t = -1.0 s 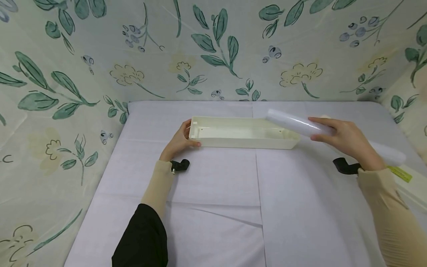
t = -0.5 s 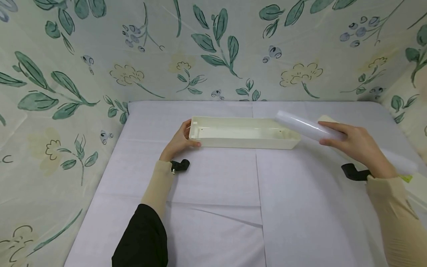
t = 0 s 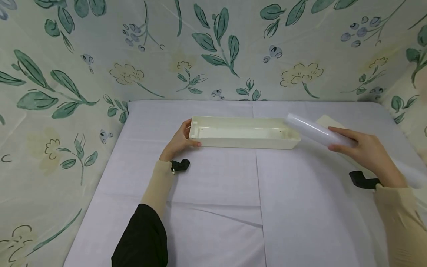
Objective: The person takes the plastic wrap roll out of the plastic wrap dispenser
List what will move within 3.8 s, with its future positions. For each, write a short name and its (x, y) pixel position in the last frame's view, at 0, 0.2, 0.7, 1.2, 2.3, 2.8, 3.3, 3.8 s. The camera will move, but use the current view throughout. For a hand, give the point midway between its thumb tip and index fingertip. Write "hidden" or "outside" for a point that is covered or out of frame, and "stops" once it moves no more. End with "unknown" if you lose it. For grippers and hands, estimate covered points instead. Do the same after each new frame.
white plastic wrap roll: (356, 148) (360, 151) (365, 156) (365, 158) (353, 165) (350, 167) stops
right hand: (335, 137) (339, 139) (351, 143) (353, 146) (346, 157) (344, 159) (344, 158) (345, 151)

